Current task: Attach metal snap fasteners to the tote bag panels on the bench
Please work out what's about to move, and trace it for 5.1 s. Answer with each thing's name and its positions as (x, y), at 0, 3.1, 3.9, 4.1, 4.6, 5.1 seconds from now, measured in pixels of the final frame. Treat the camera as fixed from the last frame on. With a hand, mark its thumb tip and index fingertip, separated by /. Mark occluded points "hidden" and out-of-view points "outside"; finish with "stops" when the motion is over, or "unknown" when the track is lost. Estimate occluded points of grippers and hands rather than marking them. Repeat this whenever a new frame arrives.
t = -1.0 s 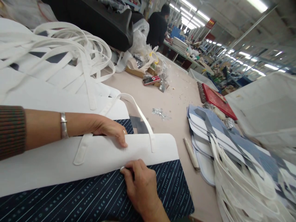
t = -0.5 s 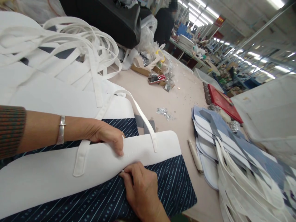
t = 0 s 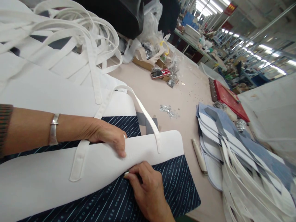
navy and white tote bag panel: (104, 185) hidden (117, 144) stops
white-handled hand tool: (199, 156) (199, 156) (199, 156) (199, 156) (199, 156) (188, 150)
small metal backing washer: hidden (168, 128) (149, 136) stops
right hand: (127, 171)/(128, 179) (170, 127)/(169, 133) (151, 135)/(151, 138) (151, 134)/(152, 137) (151, 135)/(152, 137) (193, 139)/(192, 135)

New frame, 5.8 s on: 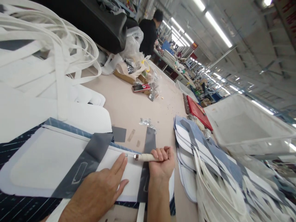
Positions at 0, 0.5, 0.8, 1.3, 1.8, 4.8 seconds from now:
navy and white tote bag panel: (86, 168) (84, 172) (85, 171) (85, 171) (84, 173) (243, 187)
white-handled hand tool: (149, 158) (143, 157) (141, 155) (140, 155) (138, 152) hidden
left hand: (119, 172)/(125, 158) (118, 175)/(125, 161) (119, 174)/(126, 161) (120, 175)/(126, 160) (119, 177)/(126, 162) (116, 190)/(121, 189)
right hand: (172, 145)/(168, 152) (164, 142)/(161, 147) (164, 140)/(159, 143) (166, 142)/(158, 146) (139, 137)/(129, 144) (234, 172)/(229, 161)

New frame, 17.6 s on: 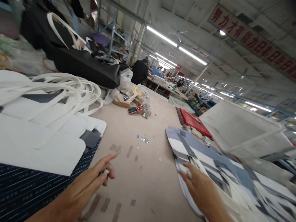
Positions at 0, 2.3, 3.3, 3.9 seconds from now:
navy and white tote bag panel: (210, 170) (197, 164) stops
navy and white tote bag panel: (37, 170) hidden (78, 201) (88, 196)
metal snap fastener: (107, 171) hidden (106, 206) (121, 187)
right hand: (182, 168)/(183, 165) (157, 168)/(157, 169) (110, 209)/(106, 208) (125, 188)/(120, 189)

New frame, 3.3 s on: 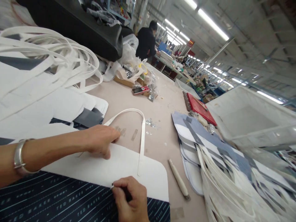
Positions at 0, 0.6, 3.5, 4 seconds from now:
navy and white tote bag panel: (83, 182) (93, 178) hidden hidden
metal snap fastener: (112, 186) (128, 169) hidden hidden
left hand: (105, 155)/(113, 145) (115, 144)/(114, 142) unknown
right hand: (117, 188)/(113, 188) (131, 170)/(126, 170) (162, 141)/(157, 140) (148, 133)/(144, 132)

